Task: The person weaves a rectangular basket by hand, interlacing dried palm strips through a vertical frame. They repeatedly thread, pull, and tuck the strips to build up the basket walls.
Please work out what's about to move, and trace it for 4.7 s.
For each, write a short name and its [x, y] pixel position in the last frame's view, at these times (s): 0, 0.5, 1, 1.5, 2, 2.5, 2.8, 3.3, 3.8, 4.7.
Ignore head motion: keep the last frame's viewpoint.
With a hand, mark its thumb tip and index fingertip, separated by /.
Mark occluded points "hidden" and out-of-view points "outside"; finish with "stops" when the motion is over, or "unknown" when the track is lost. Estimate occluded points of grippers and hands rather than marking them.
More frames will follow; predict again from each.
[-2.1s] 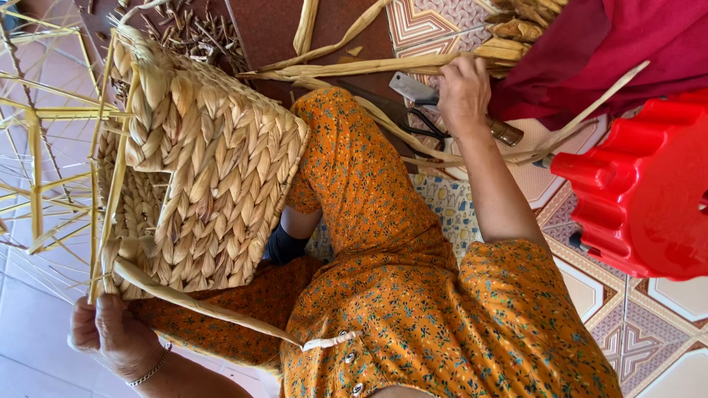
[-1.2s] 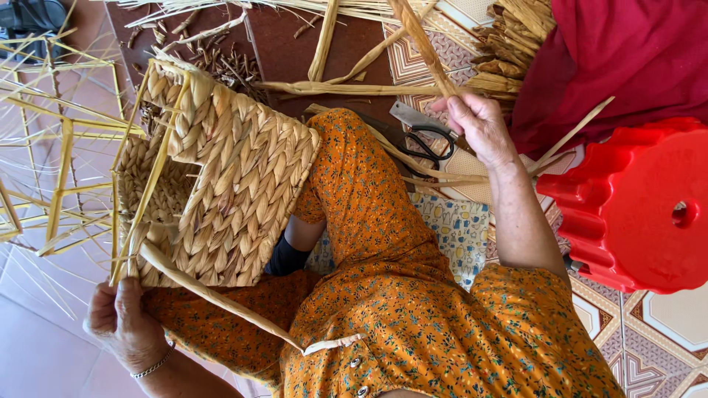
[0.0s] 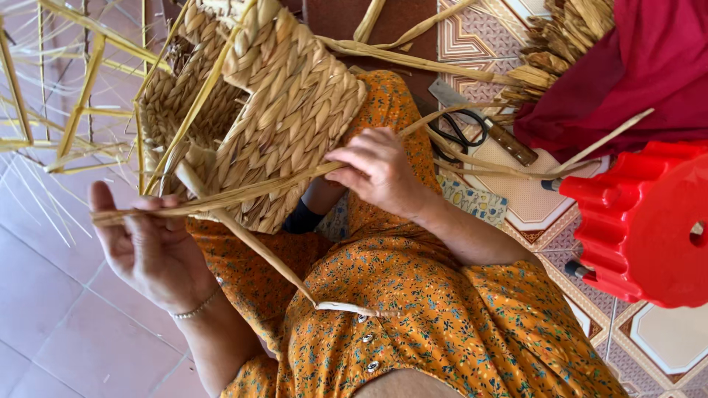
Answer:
rectangular woven basket: [246, 116] [246, 116] [246, 116] [229, 113] [238, 107] [232, 103] [225, 107] [229, 108] [224, 109] [236, 101]
long thin dried palm strip: [299, 177] [239, 190] outside [96, 330] [110, 294] [101, 308] [104, 297] [117, 298] stops
thick bent dried palm strip: [277, 263] [277, 263] [277, 263] [254, 269] [263, 265] [138, 277] [59, 263] [102, 255] [249, 252] [248, 253]
left hand: [133, 221]/[109, 193] [39, 263]/[46, 247] outside [144, 207]/[122, 209] [191, 203]/[166, 187] [142, 273]/[128, 254] [3, 279]/outside [38, 261]/[32, 267] [197, 232]/[171, 220] [175, 181]/[186, 175]
right hand: [325, 177]/[328, 156] [370, 153]/[368, 144] [246, 180]/[228, 176] [183, 178]/[180, 173] [178, 162]/[177, 161] [170, 171]/[152, 189] [189, 212]/[156, 203] [194, 214]/[184, 211] [186, 202]/[154, 198] [195, 207]/[156, 196]

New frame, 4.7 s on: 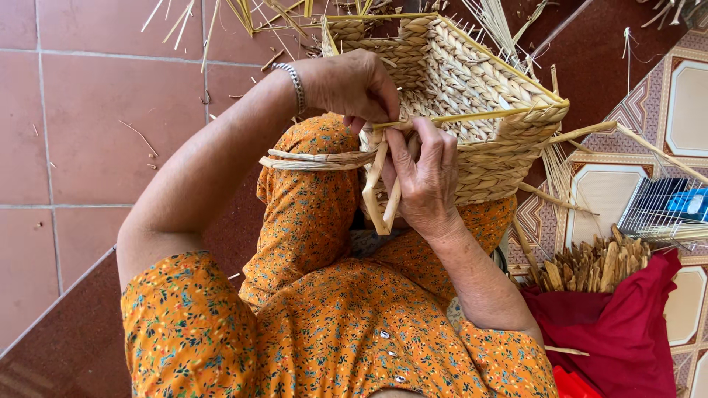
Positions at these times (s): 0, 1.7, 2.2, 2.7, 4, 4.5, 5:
rectangular woven basket: [440, 111] [433, 116] [437, 106] [443, 112] [417, 110] [481, 171] [472, 175]
thick bent dried palm strip: [379, 221] [340, 84] [347, 90] [350, 89] [587, 197] stops
left hand: [384, 119]/[391, 124] [353, 31]/[352, 17] [368, 100]/[354, 91] [363, 66]/[366, 60] [321, 39]/[336, 26] [381, 115]/[372, 71] [379, 139]/[355, 96]
right hand: [383, 152]/[390, 124] [395, 134]/[401, 112] [399, 130]/[400, 121] [408, 132]/[414, 116] unknown

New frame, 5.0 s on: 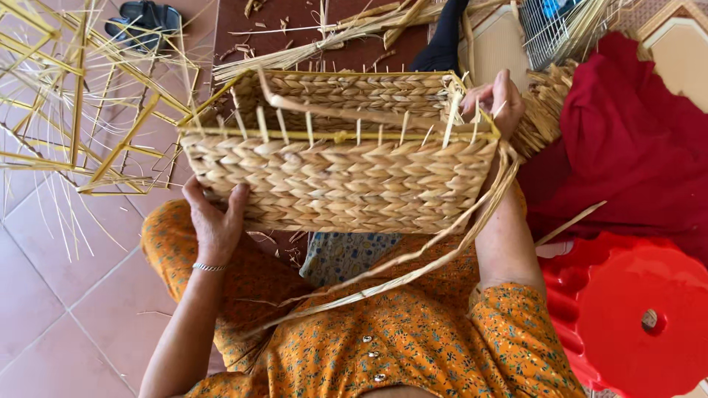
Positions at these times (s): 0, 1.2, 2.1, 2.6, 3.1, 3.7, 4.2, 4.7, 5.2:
rectangular woven basket: [337, 149] [358, 151] [346, 145] [354, 131] [352, 132] [353, 157] [362, 146] [347, 145] [351, 144]
thick bent dried palm strip: [354, 114] [428, 160] [426, 160] [459, 151] [418, 166] [480, 115] [611, 224] [614, 246] [461, 299]
left hand: [245, 186]/[206, 174] [392, 151]/[398, 151] [390, 171]/[381, 172] [420, 187]/[422, 180] [496, 208]/[501, 200] [505, 98]/[491, 98] [479, 284]/[505, 263] [461, 178]/[444, 168] [467, 203]/[490, 184]
right hand: [512, 71]/[486, 95] [438, 198]/[448, 175] [431, 194]/[440, 173] [468, 160]/[488, 126] [460, 173]/[481, 138] [468, 181]/[462, 171] [539, 187]/[510, 175] [553, 190]/[521, 188] [487, 222]/[488, 221]

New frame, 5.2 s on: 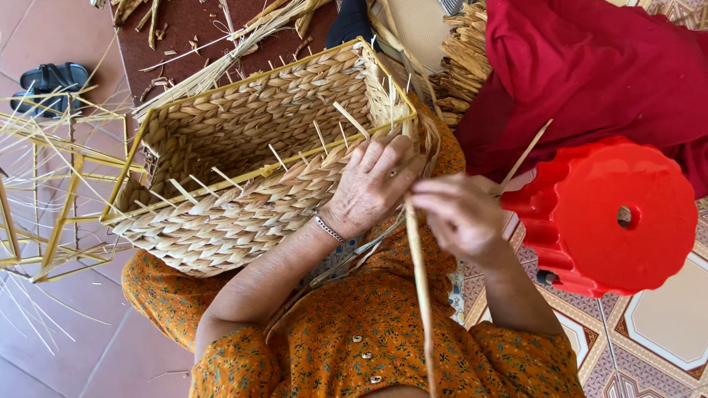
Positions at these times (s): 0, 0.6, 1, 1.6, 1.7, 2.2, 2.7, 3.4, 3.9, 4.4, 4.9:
rectangular woven basket: [265, 160] [275, 161] [270, 161] [266, 167] [264, 166] [262, 163] [266, 163] [266, 161] [261, 178] [267, 165] [266, 170]
long thin dried palm strip: [360, 254] [398, 205] [308, 217] [341, 217] [303, 209] [237, 244] [246, 276] [214, 232] [203, 291] [222, 292] [164, 317]
thick bent dried palm strip: [420, 276] [365, 258] [348, 235] [373, 229] [369, 252] [374, 239] [383, 242] [332, 233] [324, 257] [298, 163] hidden
left hand: [409, 175]/[421, 150] [406, 165]/[416, 117] [361, 135]/[375, 128] [392, 155]/[392, 136] [398, 169]/[400, 151] [324, 162]/[321, 156] [319, 213]/[330, 191] [129, 239]/[113, 239] [372, 165]/[359, 154] [388, 183]/[392, 171] [315, 180]/[313, 171]
right hand: [430, 189]/[428, 189] [419, 130]/[424, 117] [400, 132]/[403, 112] [401, 122]/[409, 112] [397, 124]/[404, 116] [388, 127]/[392, 125] [396, 115]/[405, 107] [391, 152]/[384, 145] [389, 162]/[384, 150] [386, 138]/[387, 133] [374, 141]/[382, 142]

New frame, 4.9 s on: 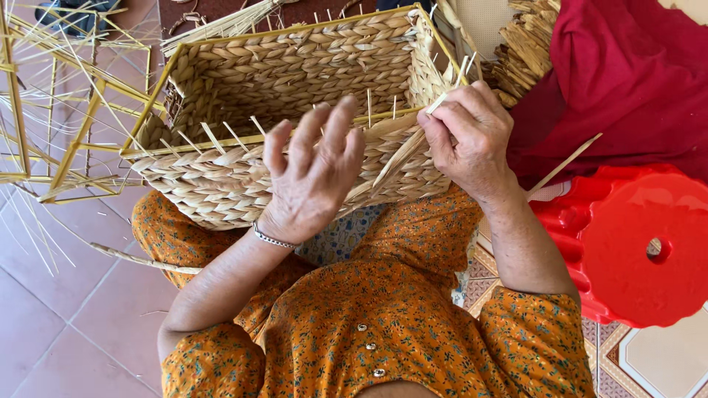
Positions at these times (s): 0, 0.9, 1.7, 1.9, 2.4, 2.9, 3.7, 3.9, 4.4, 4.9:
long thin dried palm strip: [188, 269] [238, 228] [290, 211] [288, 216] [240, 226] [240, 239] [164, 285] [157, 288] [204, 274] [161, 289]
left hand: [347, 140]/[348, 130] [353, 169]/[348, 151] [387, 134]/[392, 90] [386, 141]/[391, 117] [331, 157]/[324, 121] [342, 165]/[342, 145] [337, 180]/[341, 151] [357, 144]/[350, 106] [374, 160]/[373, 155] [305, 156]/[303, 141]
right hand: [418, 109]/[427, 112] [409, 137]/[404, 116] [413, 114]/[421, 110] [407, 113]/[415, 105] [391, 132]/[396, 121] [397, 121]/[404, 117] [387, 124]/[382, 108] [389, 126]/[385, 114] [385, 110]/[380, 108] [373, 109]/[379, 111]

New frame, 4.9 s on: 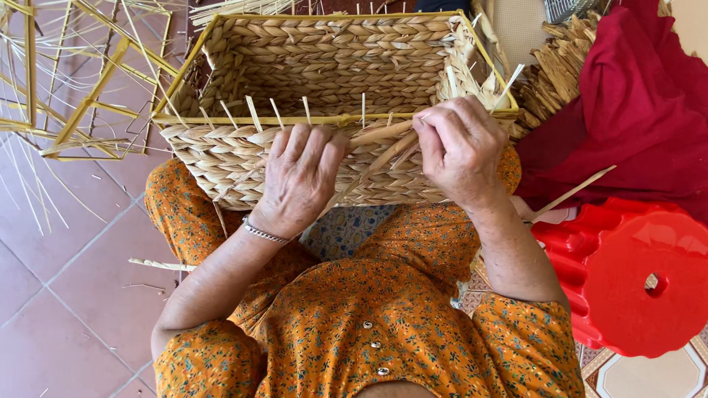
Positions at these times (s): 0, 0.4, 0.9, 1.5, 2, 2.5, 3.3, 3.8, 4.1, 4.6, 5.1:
rectangular woven basket: [334, 111] [337, 110] [344, 100] [348, 105] [345, 104] [354, 100] [339, 126] [351, 122] stops
twisted pale dried palm strip: hidden hidden [505, 51] [505, 51] [563, 28] [492, 20] stops
long wide dried palm strip: hidden hidden hidden hidden hidden hidden outside [330, 93] [316, 132] [319, 165] [300, 145]
left hand: [339, 152]/[340, 137] [313, 143]/[289, 146] [312, 146]/[286, 148] [312, 150]/[290, 147] [325, 142]/[306, 136] [319, 150]/[304, 141] [327, 157]/[305, 131] [194, 109]/[211, 61] [48, 168]/[90, 150] unknown
right hand: [414, 114]/[421, 117] [502, 118]/[506, 117] [553, 84]/[557, 78] [497, 43]/[506, 39] [564, 65]/[560, 60] [495, 51]/[495, 26] [548, 49]/[557, 40] [457, 95]/[449, 106] [390, 137]/[390, 101] [400, 167]/[414, 137] [584, 151]/[596, 153]

